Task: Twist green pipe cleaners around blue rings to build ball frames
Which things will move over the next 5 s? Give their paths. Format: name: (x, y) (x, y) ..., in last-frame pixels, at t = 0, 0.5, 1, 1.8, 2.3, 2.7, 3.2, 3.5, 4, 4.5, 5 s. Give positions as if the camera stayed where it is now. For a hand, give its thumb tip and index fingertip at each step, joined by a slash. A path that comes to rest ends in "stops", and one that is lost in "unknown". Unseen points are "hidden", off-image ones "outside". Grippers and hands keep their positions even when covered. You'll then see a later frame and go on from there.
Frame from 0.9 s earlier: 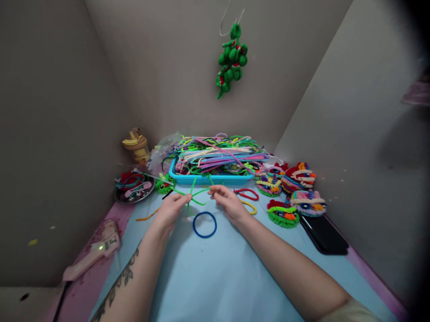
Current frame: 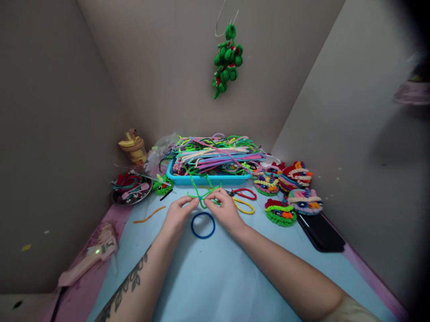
green pipe cleaner star frame: (201, 199) (200, 204) (192, 200) (189, 199) (200, 200) (202, 196) (202, 203) (195, 200) (190, 199) (190, 199) (199, 204)
right hand: (207, 200)/(205, 202) (201, 206)/(202, 209) (201, 208)/(202, 207) (213, 193)/(208, 189) (205, 203)/(206, 205) (207, 200)/(208, 203) (202, 205)/(204, 208) (202, 207)/(202, 209) (205, 204)/(206, 209) (208, 201)/(209, 206) (206, 205)/(202, 202)

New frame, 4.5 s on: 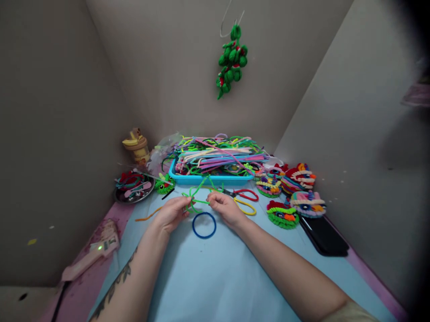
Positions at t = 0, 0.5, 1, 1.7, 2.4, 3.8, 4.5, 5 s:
green pipe cleaner star frame: (191, 199) (200, 203) (205, 195) (201, 200) (200, 202) (202, 203) (203, 198) (197, 200)
left hand: (193, 199)/(191, 201) (201, 206)/(196, 211) (199, 198)/(196, 201) (201, 199)/(200, 204) (200, 200)/(201, 200) (201, 203)/(199, 205) (202, 200)/(201, 202) (198, 200)/(193, 207)
right hand: (210, 201)/(210, 206) (208, 204)/(204, 201) (212, 197)/(208, 197) (204, 203)/(204, 206) (201, 210)/(202, 210) (209, 201)/(205, 201) stops

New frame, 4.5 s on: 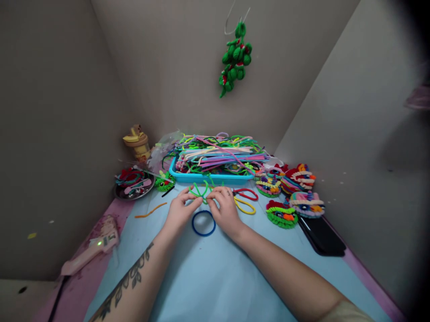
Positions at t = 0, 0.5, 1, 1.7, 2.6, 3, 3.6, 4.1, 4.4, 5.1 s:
left hand: (202, 198)/(201, 200) (198, 198)/(193, 204) (200, 199)/(197, 202) (195, 193)/(197, 191) (196, 196)/(197, 196) (190, 190)/(195, 193) (199, 197)/(200, 202) (203, 200)/(202, 205) (199, 197)/(198, 202) (203, 202)/(202, 206)
right hand: (210, 198)/(206, 200) (209, 198)/(206, 201) (209, 198)/(206, 191) (206, 198)/(209, 203) (210, 194)/(212, 201) (208, 195)/(211, 200) (207, 197)/(210, 202) (205, 200)/(206, 204) (222, 186)/(215, 185) (206, 201)/(207, 202)

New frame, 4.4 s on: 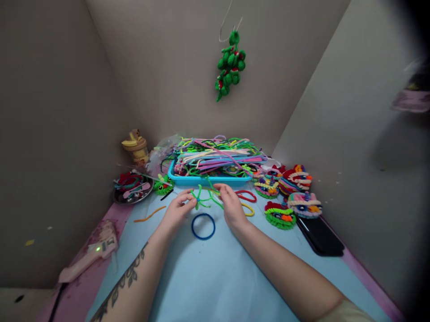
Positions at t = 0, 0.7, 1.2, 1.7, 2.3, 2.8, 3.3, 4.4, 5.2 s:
right hand: (220, 188)/(213, 188) (204, 203)/(205, 205) (206, 204)/(205, 207) (206, 203)/(204, 205) (205, 204)/(204, 207) (205, 204)/(204, 208) (206, 202)/(205, 204) (209, 197)/(211, 202) (206, 201)/(206, 207)

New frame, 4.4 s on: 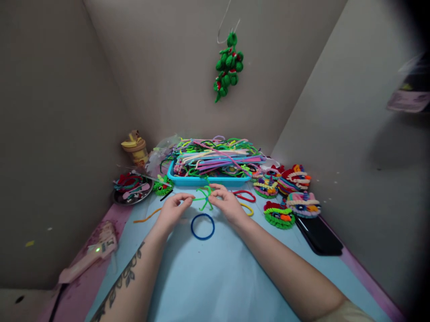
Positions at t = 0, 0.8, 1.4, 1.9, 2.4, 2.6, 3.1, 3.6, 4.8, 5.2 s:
green pipe cleaner star frame: (206, 198) (200, 202) (200, 204) (203, 200) (221, 194) (224, 196) (217, 216) (223, 203) (216, 209) (214, 211)
blue ring: (202, 226) (202, 226) (202, 226) (202, 226) (202, 226) (202, 226) (202, 226) (203, 229) (208, 205) (208, 203)
left hand: (193, 199)/(193, 198) (202, 204)/(199, 210) (197, 203)/(194, 210) (200, 206)/(199, 205) (204, 218)/(200, 217) (200, 216)/(200, 215) (208, 211)/(213, 215) (200, 214)/(198, 217) (206, 205)/(207, 208) (207, 206)/(204, 208)
right hand: (208, 198)/(210, 202) (206, 201)/(205, 207) (214, 191)/(215, 198) (203, 206)/(202, 204) (233, 183)/(231, 191) (233, 197)/(236, 204) (226, 219)/(222, 221) (228, 212)/(229, 214) (221, 218)/(221, 219) (219, 221)/(219, 222)

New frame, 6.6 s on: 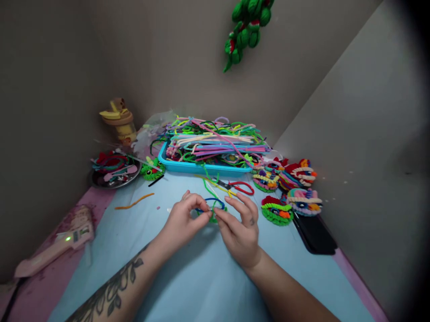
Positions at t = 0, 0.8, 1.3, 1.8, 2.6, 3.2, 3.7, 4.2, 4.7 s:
green pipe cleaner star frame: (212, 213) (209, 215) (209, 206) (211, 204) (216, 215) (212, 196) (214, 204) (212, 203) (213, 211)
blue ring: (211, 205) (209, 209) (209, 207) (210, 209) (211, 213) (205, 200) (213, 213) (210, 211) (214, 215)
left hand: (211, 214)/(208, 215) (208, 214)/(207, 214) (208, 215)/(207, 220) (209, 216)/(209, 219) (211, 217)/(215, 213) (196, 193)/(195, 195) (201, 195)/(205, 200) (203, 202)/(203, 201) (205, 207)/(210, 208)
right hand: (221, 217)/(212, 213) (220, 215)/(212, 211) (216, 214)/(212, 214) (215, 217)/(213, 218) (220, 212)/(219, 216) (236, 200)/(229, 183) (224, 207)/(223, 189) (222, 206)/(222, 202) (221, 215)/(223, 215)

